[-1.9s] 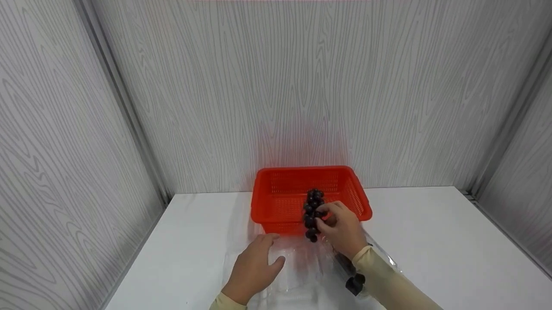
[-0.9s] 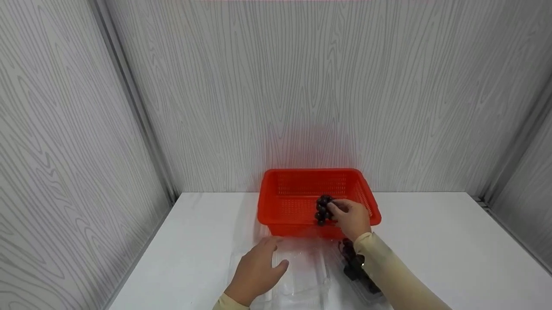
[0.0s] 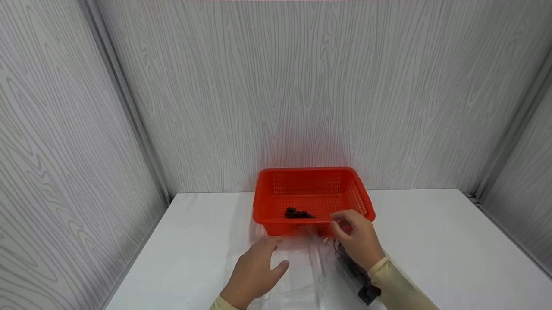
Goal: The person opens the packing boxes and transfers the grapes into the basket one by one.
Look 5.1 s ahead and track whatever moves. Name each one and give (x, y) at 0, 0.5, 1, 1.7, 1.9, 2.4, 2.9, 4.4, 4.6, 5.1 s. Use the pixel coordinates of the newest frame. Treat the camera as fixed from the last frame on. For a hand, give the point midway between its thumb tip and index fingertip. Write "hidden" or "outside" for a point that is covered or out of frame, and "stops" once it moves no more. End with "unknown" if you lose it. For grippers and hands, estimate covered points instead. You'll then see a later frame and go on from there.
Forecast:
large bunch of dark grapes: (349, 260) (349, 260) (349, 260) (349, 260) (349, 260) (349, 260) (350, 263) (331, 265) (325, 265) (326, 264)
clear plastic clamshell box: (274, 272) (274, 272) (274, 272) (274, 272) (274, 272) (272, 274) (261, 274) (243, 268) stops
clear plastic clamshell box: (356, 265) (356, 265) (356, 265) (356, 265) (356, 265) (356, 265) (354, 267) (331, 270) (326, 270) (327, 269)
left hand: (282, 246) (291, 251) (295, 260) (304, 280) (307, 286) (306, 293) (289, 293) (288, 247) (292, 247) (317, 279)
right hand: (326, 217) (343, 234) (347, 239) (343, 247) (343, 248) (342, 251) (346, 255) (338, 269) (335, 269) (341, 266)

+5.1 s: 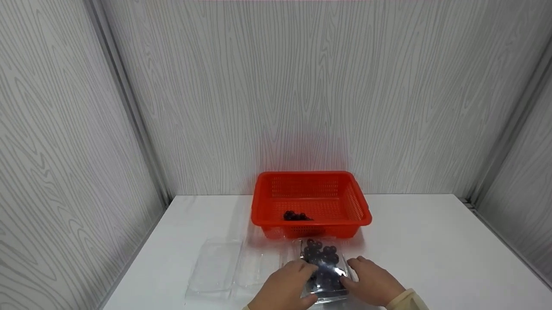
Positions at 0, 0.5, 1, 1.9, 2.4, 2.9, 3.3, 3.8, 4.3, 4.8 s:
large bunch of dark grapes: (323, 264) (319, 263) (314, 265) stops
clear plastic clamshell box: (239, 269) (233, 263) (228, 261) stops
clear plastic clamshell box: (323, 270) (320, 267) (314, 269) stops
right hand: (338, 268) (334, 272) (328, 275) (330, 282) stops

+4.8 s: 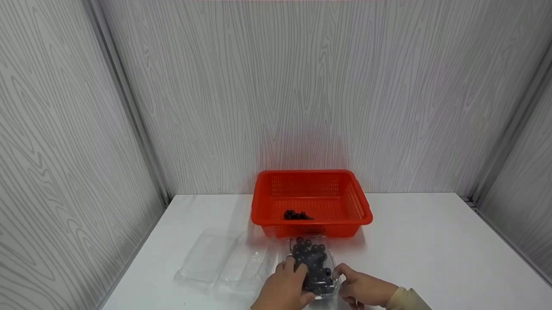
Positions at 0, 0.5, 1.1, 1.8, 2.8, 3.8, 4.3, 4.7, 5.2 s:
left hand: (306, 279) (308, 279) (313, 280) (313, 280) (313, 282) (319, 277) (319, 280) stops

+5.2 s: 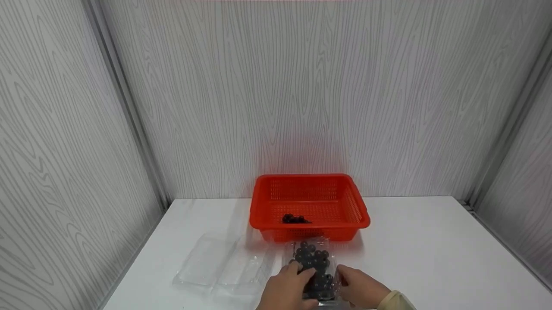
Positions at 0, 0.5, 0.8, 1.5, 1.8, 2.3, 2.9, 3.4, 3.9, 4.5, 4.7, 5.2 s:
clear plastic clamshell box: (225, 264) (225, 264) (225, 264) (225, 264) (225, 264) (225, 264) (225, 264) (225, 264) (219, 265) (212, 265) (211, 265) (207, 265)
clear plastic clamshell box: (311, 270) (312, 271) (312, 271) (311, 271) (310, 271) (308, 271) (305, 272) (300, 272) (295, 272) (291, 273) stops
left hand: (315, 284) (318, 284) (319, 282) (323, 273) (326, 274) (314, 263) (293, 254) (276, 245) (264, 245) (266, 248) (266, 253) (261, 257)
right hand: (324, 280) (327, 284) (325, 284) (330, 285) (331, 286) (332, 286) (333, 287) (332, 287) (333, 287) (333, 287) (332, 286) (331, 278)

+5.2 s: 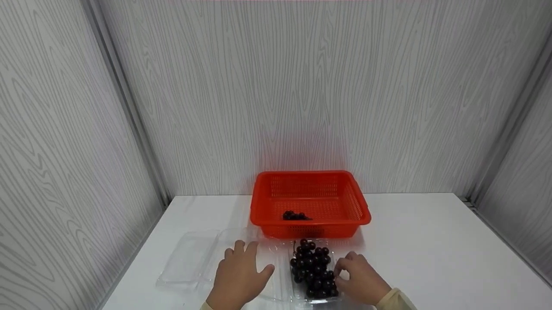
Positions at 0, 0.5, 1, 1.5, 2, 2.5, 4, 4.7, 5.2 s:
left hand: (262, 252) (259, 254) (277, 257) (293, 284) stops

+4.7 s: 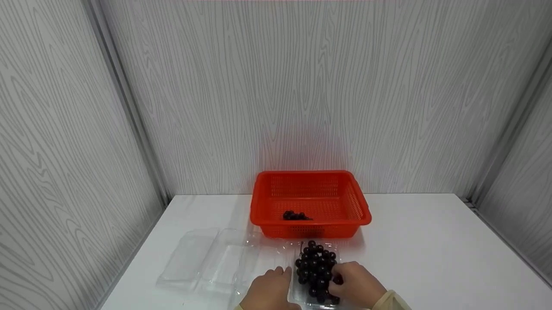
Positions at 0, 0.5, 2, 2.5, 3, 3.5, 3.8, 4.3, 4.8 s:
large bunch of dark grapes: (317, 270) (317, 268) (315, 255) (317, 251) stops
left hand: (291, 285) (291, 286) (290, 285) (294, 286) (294, 278) (294, 273) (294, 269) (292, 266) (291, 266)
right hand: (328, 284) (327, 278) (327, 257) (329, 255) (330, 254) stops

